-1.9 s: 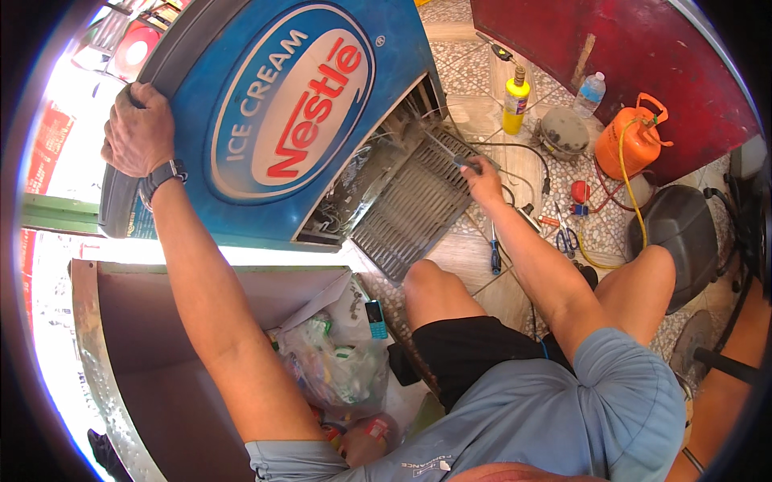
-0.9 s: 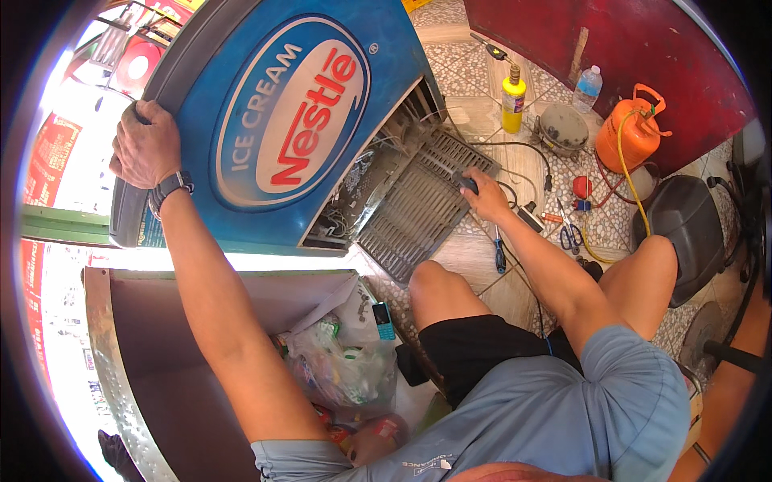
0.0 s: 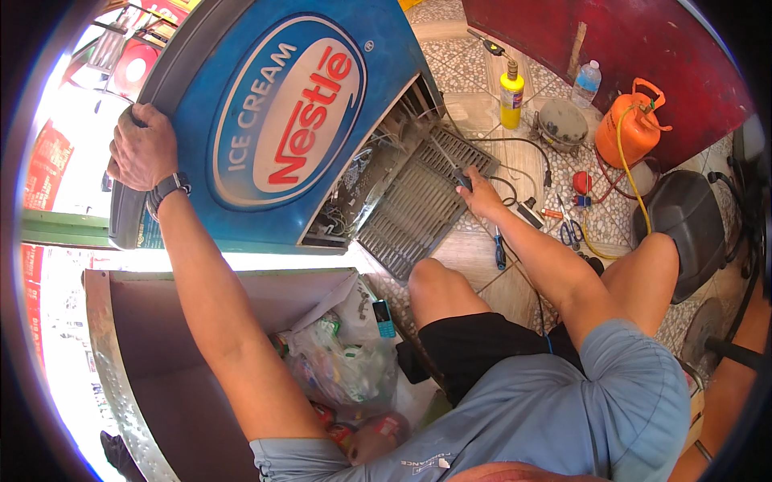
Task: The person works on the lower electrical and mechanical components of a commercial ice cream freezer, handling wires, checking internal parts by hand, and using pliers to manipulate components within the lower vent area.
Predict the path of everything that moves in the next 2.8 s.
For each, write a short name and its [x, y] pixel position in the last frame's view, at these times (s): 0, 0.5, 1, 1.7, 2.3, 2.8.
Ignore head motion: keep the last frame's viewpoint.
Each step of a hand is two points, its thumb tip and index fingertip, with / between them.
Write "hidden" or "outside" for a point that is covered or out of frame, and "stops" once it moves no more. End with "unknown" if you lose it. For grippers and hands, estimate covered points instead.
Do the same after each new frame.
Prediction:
blue and black screwdriver: [455, 167] [449, 156] [445, 162] [456, 150] [503, 211] [537, 226]
left hand: [141, 104]/[130, 107] [141, 103]/[130, 107] [141, 102]/[129, 106] [137, 102]/[130, 109] [144, 116]/[136, 124] [146, 102]/[139, 104]
right hand: [464, 181]/[470, 170] [451, 166]/[459, 159] [451, 173]/[458, 162] [461, 156]/[466, 151] [513, 221]/[516, 213] [554, 233]/[552, 213]

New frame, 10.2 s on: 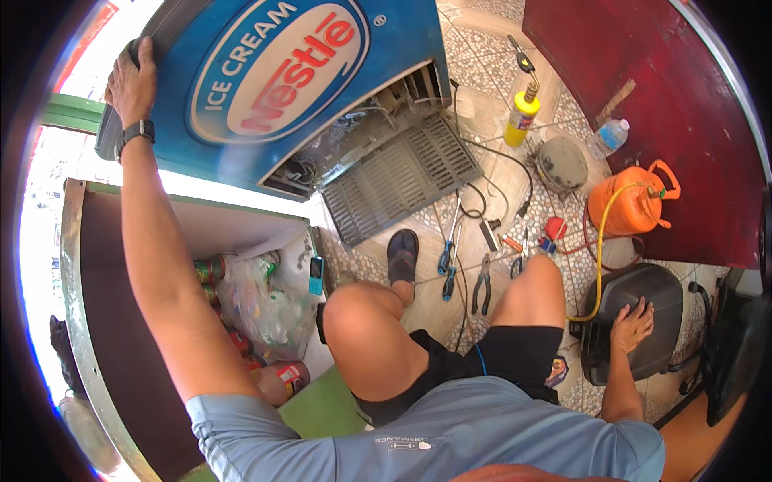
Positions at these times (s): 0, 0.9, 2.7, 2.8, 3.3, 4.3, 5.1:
blue-handled scissors: [522, 257] [522, 257] [522, 257] [522, 257] [520, 258] [384, 159] [406, 142]
thin curved metal tube: [365, 110] [365, 110] [374, 116] [362, 119] [368, 115] [364, 125] [363, 130]
left hand: [152, 40]/[123, 46] [317, 145]/[321, 140] [376, 120]/[373, 115] [369, 121]/[363, 117] [362, 114]/[367, 112] [372, 124]/[367, 122] [372, 127]/[370, 125]
right hand: [632, 307]/[645, 298] [639, 315]/[652, 304] [468, 284]/[473, 278] [479, 275]/[488, 267] [518, 259]/[537, 254] [384, 145]/[384, 152] [411, 150]/[409, 140]

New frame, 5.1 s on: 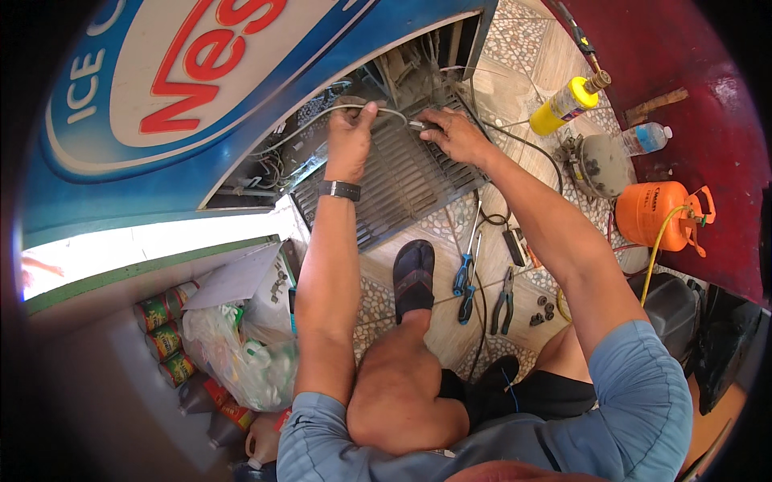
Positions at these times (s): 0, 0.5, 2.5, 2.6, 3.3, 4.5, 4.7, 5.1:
blue-handled scissors: [425, 128] [414, 171] [433, 131] [437, 129] [428, 172] [420, 180] [431, 143] [396, 174]
right hand: [425, 136]/[420, 121] [410, 165]/[402, 153] [419, 145]/[421, 132] [423, 136]/[421, 124] [414, 149]/[409, 147] [403, 173]/[408, 160] [418, 159]/[420, 144] [378, 143]/[379, 158]

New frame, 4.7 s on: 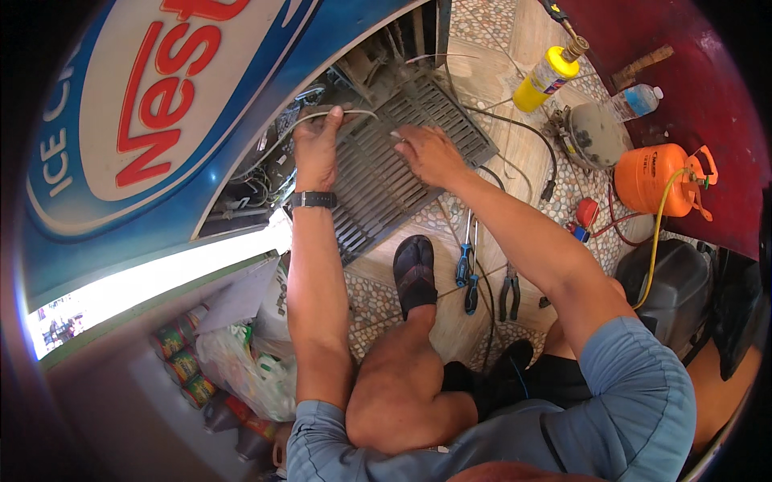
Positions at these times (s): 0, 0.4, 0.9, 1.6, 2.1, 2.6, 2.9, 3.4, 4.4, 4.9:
blue-handled scissors: [404, 141] [371, 179] [386, 177] [369, 173] [403, 150] [374, 158] [371, 159] [395, 140] [406, 145] [369, 176]
left hand: [341, 108]/[337, 106] [340, 110]/[334, 107] [336, 113]/[331, 111] [325, 106]/[335, 107] stops
right hand: [398, 157]/[399, 140] [354, 148]/[359, 162] [376, 151]/[373, 159] [368, 149]/[367, 148] [390, 148]/[387, 134] [362, 135]/[361, 148] [357, 139]/[357, 154] [388, 145]/[382, 127] [392, 153]/[383, 140] [362, 151]/[359, 153]

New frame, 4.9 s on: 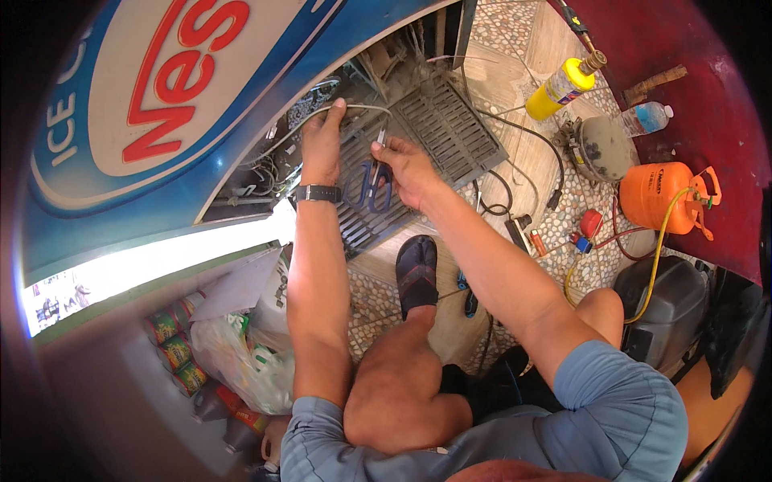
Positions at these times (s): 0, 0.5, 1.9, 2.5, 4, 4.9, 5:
blue-handled scissors: [379, 172] [371, 165] [405, 190] [408, 148] [399, 159] [389, 160] [382, 184]
right hand: [373, 147]/[370, 148] [373, 133]/[370, 138] [386, 162]/[391, 148] [403, 147]/[397, 137] [394, 151]/[388, 135] [380, 126]/[379, 144] [369, 153]/[373, 167]

